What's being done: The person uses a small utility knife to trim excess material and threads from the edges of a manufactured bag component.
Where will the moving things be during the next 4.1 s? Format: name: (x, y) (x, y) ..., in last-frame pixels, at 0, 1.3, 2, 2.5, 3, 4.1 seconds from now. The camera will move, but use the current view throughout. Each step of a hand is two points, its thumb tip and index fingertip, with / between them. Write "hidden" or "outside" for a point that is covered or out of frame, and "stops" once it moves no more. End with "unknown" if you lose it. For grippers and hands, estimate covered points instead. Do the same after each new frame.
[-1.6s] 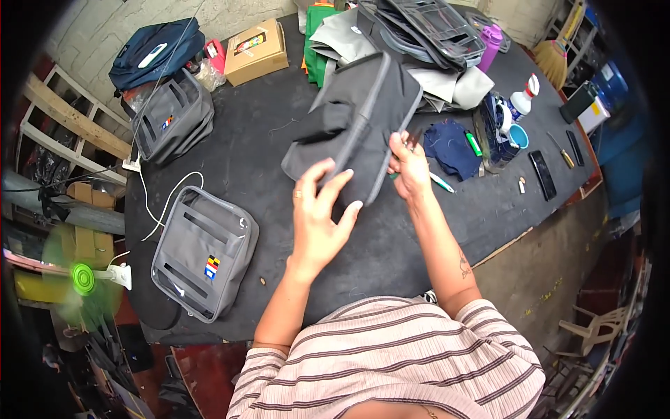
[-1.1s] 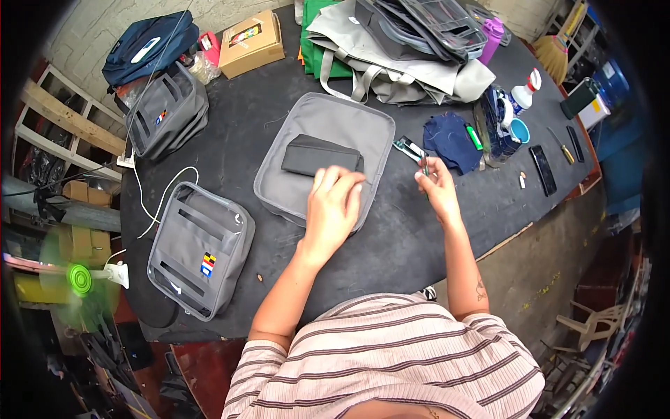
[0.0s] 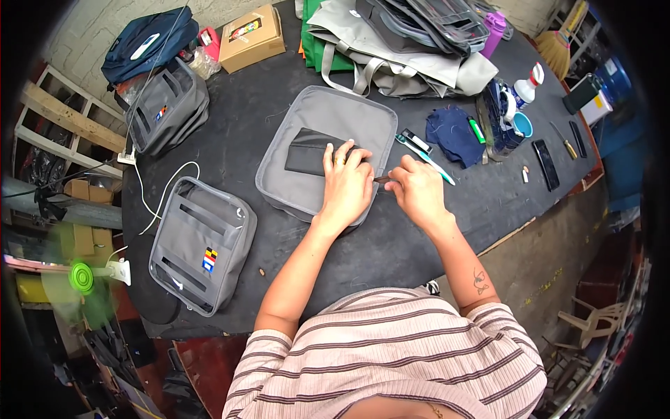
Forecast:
green thread snips: (385, 179) (411, 155) (395, 163) (392, 169) (391, 168) (392, 175)
left hand: (369, 176)/(367, 175) (367, 158)/(370, 154) (376, 166)/(370, 160) (371, 168)/(371, 164) (369, 170)/(369, 169) (367, 166)/(365, 167)
right hand: (388, 186)/(397, 182) (399, 157)/(409, 152) (390, 169)/(394, 158) (396, 178)/(399, 166) (395, 177)/(398, 165) (390, 183)/(396, 175)

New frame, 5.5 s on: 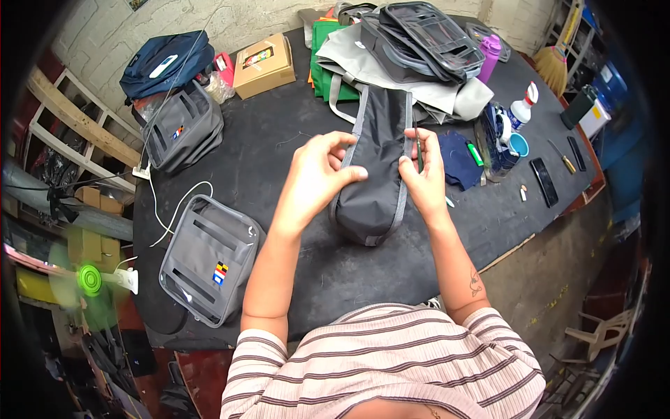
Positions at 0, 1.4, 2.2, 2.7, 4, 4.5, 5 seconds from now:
green thread snips: (419, 153) (365, 157) (367, 159) (368, 161) (383, 146) (375, 147) (376, 150)
left hand: (357, 165)/(351, 149) (338, 149)/(338, 157) (337, 150)/(336, 156) (340, 150)/(338, 156) (347, 144)/(341, 143) (342, 138)/(340, 142) (344, 142)/(335, 132)
right hand: (401, 159)/(408, 133) (373, 164)/(377, 153) (373, 165)/(377, 155) (372, 168)/(377, 156) (380, 157)/(389, 137) (374, 153)/(379, 144) (377, 158)/(384, 146)

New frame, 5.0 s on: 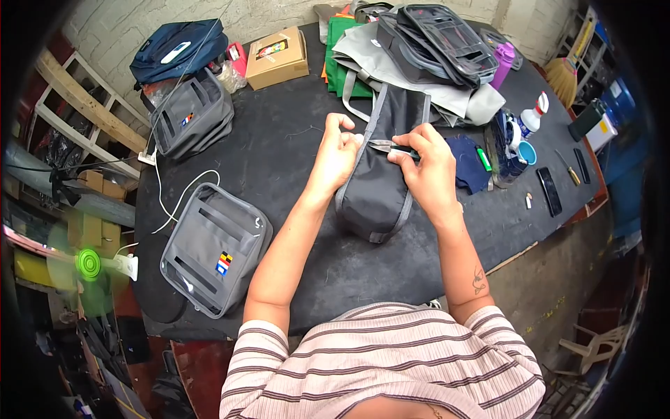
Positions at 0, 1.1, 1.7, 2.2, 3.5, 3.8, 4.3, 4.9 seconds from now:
gray inside-out fabric bag: (382, 166) (384, 163) (380, 164) (383, 161) (381, 161) (383, 160) (386, 150) (382, 151)
green thread snips: (393, 148) (397, 139) (386, 142) (419, 122) (391, 121) (431, 115) (439, 132) (430, 123)
left hand: (360, 138)/(351, 127) (363, 137)/(357, 138) (359, 131)/(357, 136) (372, 130)/(368, 125) (363, 107)/(361, 113) (360, 103)/(359, 105) (354, 89)/(367, 95) (351, 103)/(357, 115)
right hand: (393, 155)/(401, 144) (396, 147)/(406, 137) (390, 148)/(397, 136) (401, 139)/(426, 115) (392, 127)/(396, 117) (412, 121)/(435, 105) (411, 138)/(429, 113) (407, 128)/(434, 97)

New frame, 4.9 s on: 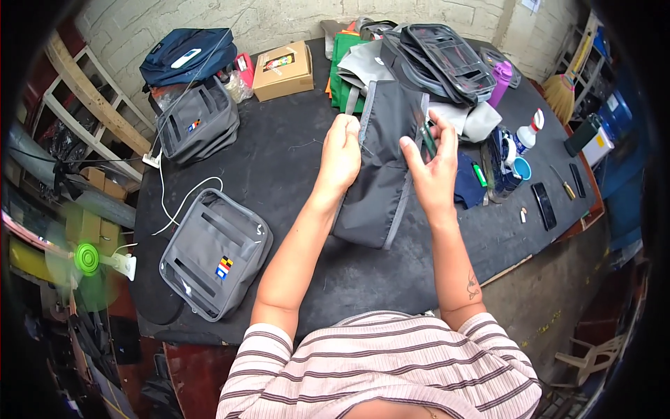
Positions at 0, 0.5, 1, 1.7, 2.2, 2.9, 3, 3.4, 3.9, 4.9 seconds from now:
gray inside-out fabric bag: (381, 164) (377, 163) (375, 164) (372, 166) (375, 164) (376, 166) (376, 167) (379, 159) (384, 147) (395, 148)
green thread snips: (427, 138) (387, 137) (383, 138) (377, 140) (383, 138) (379, 155) (379, 153) (413, 167) (422, 161) (437, 153)
left hand: (354, 118)/(359, 129) (349, 123)/(354, 132) (355, 130)/(356, 137) (344, 127)/(347, 135) (351, 146)/(349, 126) (344, 137)/(350, 145) (341, 137)/(349, 145) (360, 153)/(360, 138) (368, 157)/(362, 114) (373, 143)/(375, 136)
right hand: (405, 143)/(432, 114) (391, 147)/(394, 126) (384, 148)/(390, 128) (380, 150)/(386, 133) (386, 145)/(390, 132) (384, 164)/(387, 144) (383, 165)/(386, 144) (396, 165)/(402, 146) (404, 162)/(409, 139) (410, 159)/(416, 147)

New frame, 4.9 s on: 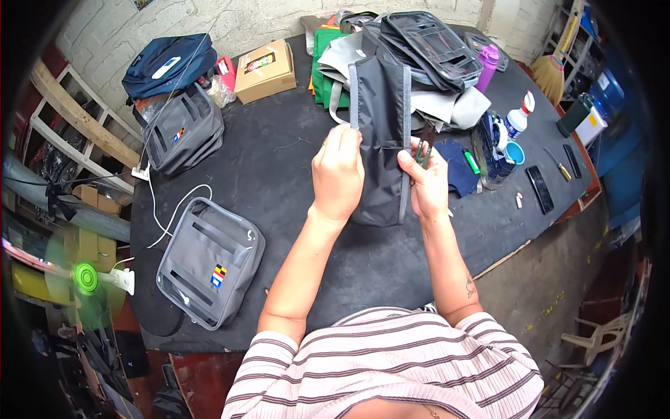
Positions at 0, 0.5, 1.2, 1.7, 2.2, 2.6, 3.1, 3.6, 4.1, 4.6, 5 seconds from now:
gray inside-out fabric bag: (380, 144) (380, 145) (367, 140) (360, 139) (355, 132) (354, 125) (352, 128) (353, 126) (348, 128) (310, 129) (322, 127)
green thread snips: (425, 146) (417, 161) (375, 150) (369, 145) (405, 123) (388, 165) (389, 165) (382, 155) (377, 152) (379, 185) (380, 211)
left hand: (357, 140)/(358, 133) (352, 141)/(351, 132) (334, 138)/(339, 143) (332, 137)/(336, 143) (358, 146)/(353, 116) (364, 147)/(349, 111) (362, 147)/(352, 114) (360, 145)/(354, 116) (358, 148)/(351, 120) (330, 149)/(329, 130) (337, 163)/(353, 142)
right hand: (397, 153)/(403, 140) (397, 157)/(404, 140) (375, 157)/(382, 140) (372, 151)/(372, 137) (395, 125)/(410, 103) (384, 173)/(385, 153) (386, 169)/(384, 154) (385, 164)/(384, 144) (380, 162)/(378, 143) (379, 190)/(381, 182) (411, 163)/(416, 160)

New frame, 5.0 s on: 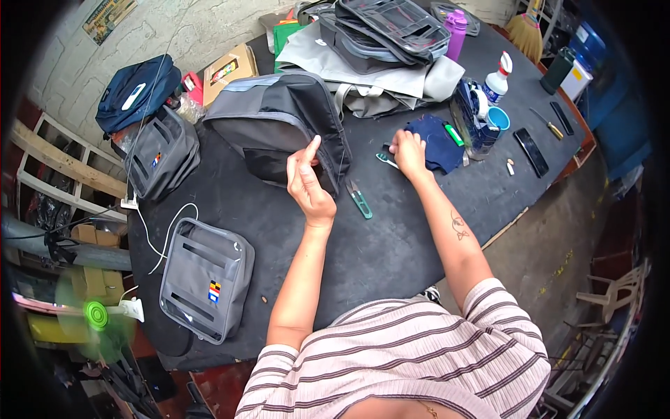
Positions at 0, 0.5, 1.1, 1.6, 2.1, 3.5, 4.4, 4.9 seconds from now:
gray inside-out fabric bag: (281, 130) (276, 126) (275, 126) (273, 124) (292, 118) (285, 131) (298, 189) (305, 175)
black lighter: (393, 149) (341, 177) (338, 179) (329, 176) (346, 155) hidden hidden (388, 182)
left hand: (301, 165)/(317, 138) (304, 168)/(315, 144) (301, 170)/(311, 146) (275, 149)/(290, 127) (291, 125)/(318, 108) (269, 118)/(269, 99) (307, 165)/(297, 135) (288, 127)/(290, 109)
right hand: (390, 146)/(395, 141) (324, 175)/(335, 168) (322, 175)/(333, 171) (309, 172)/(318, 166) (328, 153)/(340, 144) (339, 165)/(339, 141) (337, 128)/(312, 117) (351, 215)/(359, 195)

